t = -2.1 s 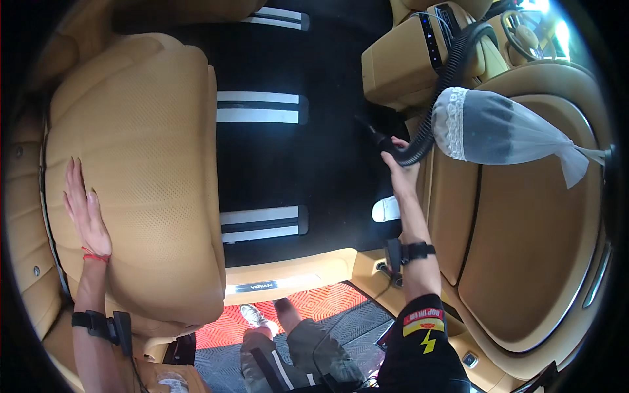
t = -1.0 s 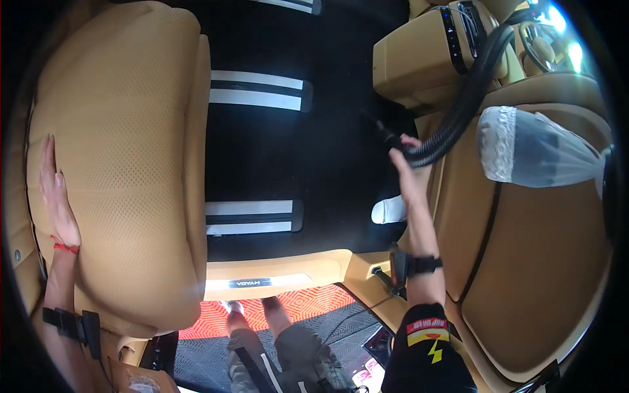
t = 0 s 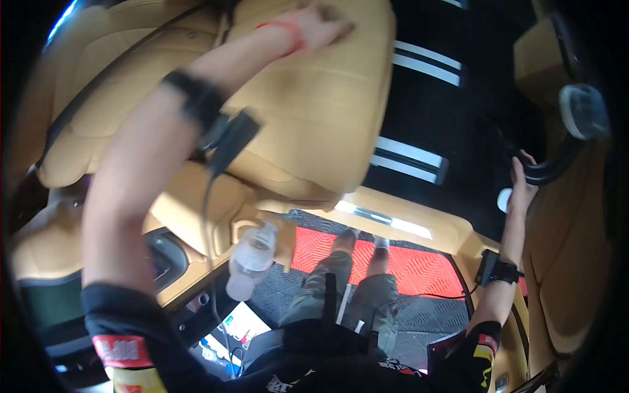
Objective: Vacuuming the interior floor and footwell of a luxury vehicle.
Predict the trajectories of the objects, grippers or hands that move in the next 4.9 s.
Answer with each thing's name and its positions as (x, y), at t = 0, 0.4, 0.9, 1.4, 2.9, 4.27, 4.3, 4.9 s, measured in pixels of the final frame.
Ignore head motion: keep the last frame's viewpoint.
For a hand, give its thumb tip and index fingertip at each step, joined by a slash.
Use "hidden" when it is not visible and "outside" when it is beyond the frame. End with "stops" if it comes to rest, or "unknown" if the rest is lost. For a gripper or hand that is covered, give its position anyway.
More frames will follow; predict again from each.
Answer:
black ribbed vacuum hose with crevice nozzle: (539, 174) (532, 171) (525, 132) (512, 137) (524, 141) (454, 92) (456, 88) hidden
left hand: (340, 35)/(325, 19) (334, 7)/outside (332, 14)/outside (329, 17)/(313, 1) (333, 18)/outside (331, 20)/(317, 1) (331, 22)/(315, 3) (332, 30)/(315, 12)
right hand: (515, 158)/(522, 151) (509, 152)/(519, 151) (507, 122)/(518, 118) (487, 122)/(499, 111) (502, 130)/(514, 118) (431, 81)/(438, 74) (434, 79)/(442, 72) unknown

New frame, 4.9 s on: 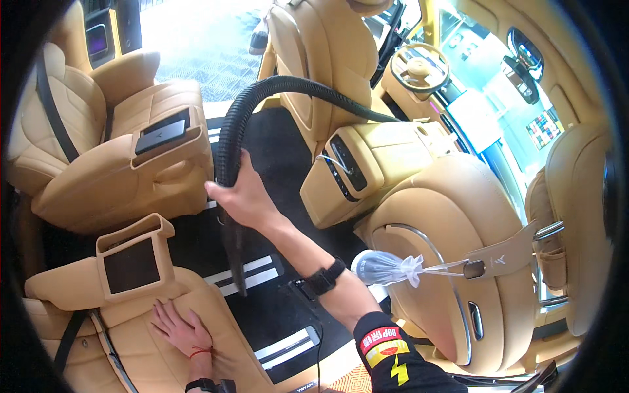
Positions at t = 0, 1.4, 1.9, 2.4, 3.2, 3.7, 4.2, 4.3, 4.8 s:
black ribbed vacuum hose with crevice nozzle: (228, 162) (375, 380) (347, 109) (410, 92) hidden outside (390, 388) (384, 392) (355, 389)
left hand: (188, 314)/(166, 301) (190, 301)/(168, 290) (185, 305)/(165, 293) (192, 312)/(169, 300) (183, 315)/(161, 305) (189, 303)/(167, 291) (186, 294)/(161, 280) (186, 296)/(161, 281) (190, 307)/(165, 292)
right hand: (213, 184)/(237, 151) outside/(359, 367) (337, 134)/(345, 111) (422, 66)/(425, 63) unknown

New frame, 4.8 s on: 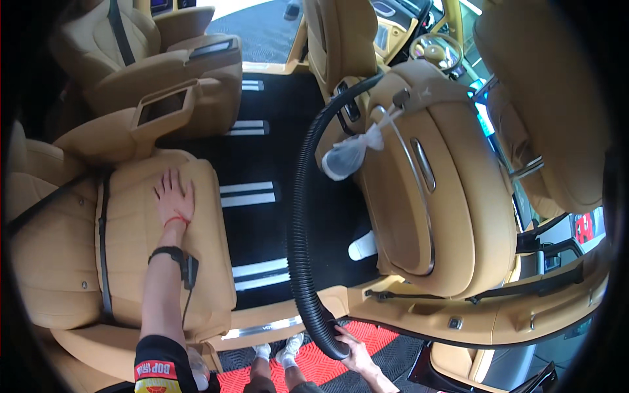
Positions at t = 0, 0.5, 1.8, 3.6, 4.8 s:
black ribbed vacuum hose with crevice nozzle: (319, 329) (275, 263) (258, 243) (302, 297) (300, 321)
right hand: (335, 351)/(333, 338) (285, 275)/(289, 264) (266, 233)/(270, 219) (314, 277)/(320, 263) (314, 302)/(320, 288)

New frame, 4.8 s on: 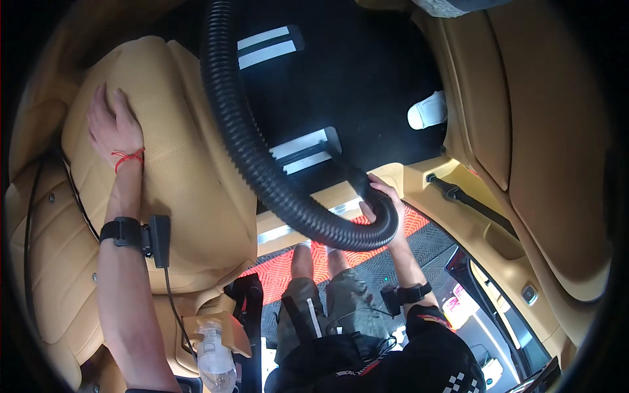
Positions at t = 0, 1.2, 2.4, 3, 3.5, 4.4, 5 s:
black ribbed vacuum hose with crevice nozzle: (344, 235) (323, 221) (313, 266) (335, 255) (337, 246) (275, 302) (284, 303)
left hand: (118, 92)/(102, 83) (111, 90)/(98, 81) (111, 89)/(97, 82) (110, 87)/(96, 80) (112, 86)/(97, 79) (108, 84)/(94, 78) (107, 85)/(93, 79)
right hand: (363, 204)/(373, 185) (336, 201)/(351, 181) (329, 234)/(335, 213) (358, 227)/(362, 205) (360, 229)/(363, 205) (294, 270)/(298, 248) (307, 272)/(302, 248)

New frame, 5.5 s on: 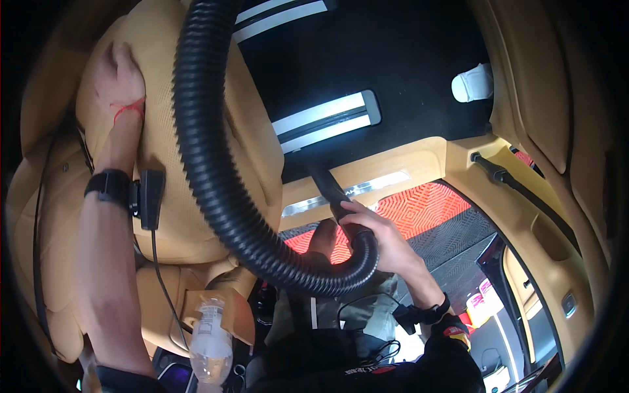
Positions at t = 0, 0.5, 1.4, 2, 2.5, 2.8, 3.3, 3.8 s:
black ribbed vacuum hose with crevice nozzle: (324, 281) (395, 213) (411, 159) (463, 136) (454, 132) (459, 119) (432, 115) (367, 179)
black carpet floor mat: (354, 49) (354, 49) (354, 49) (354, 49) (334, 57) (334, 60) (317, 62) (370, 50)
left hand: (120, 44)/(108, 44) (185, 39)/(180, 21) outside (308, 166)/(311, 170) (304, 166)/(309, 175) (314, 182)/(320, 191) (321, 185)/(325, 191) (312, 171)/(319, 176)
right hand: (351, 249)/(344, 222) (388, 220)/(390, 188) (402, 189)/(407, 160) (398, 177)/(394, 145) (390, 173)/(383, 144) (379, 164)/(368, 138) (375, 166)/(361, 144) (352, 195)/(332, 162)

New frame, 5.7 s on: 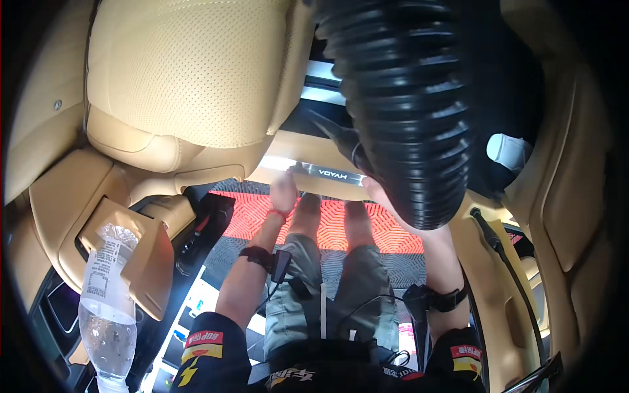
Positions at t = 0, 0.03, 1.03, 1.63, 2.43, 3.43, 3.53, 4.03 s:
black ribbed vacuum hose with crevice nozzle: (423, 182) (418, 182) (340, 282) (449, 246) (460, 233) (504, 221) (493, 199) (428, 249)
left hand: (288, 170)/(297, 186) (293, 171)/(299, 186) (308, 207)/(303, 213) stops
right hand: (361, 202)/(371, 150) (362, 203)/(372, 150) (370, 235)/(388, 211) (440, 237)/(460, 226) (449, 224)/(465, 208) (478, 213)/(495, 194) (472, 205)/(495, 187) (447, 229)/(465, 214)

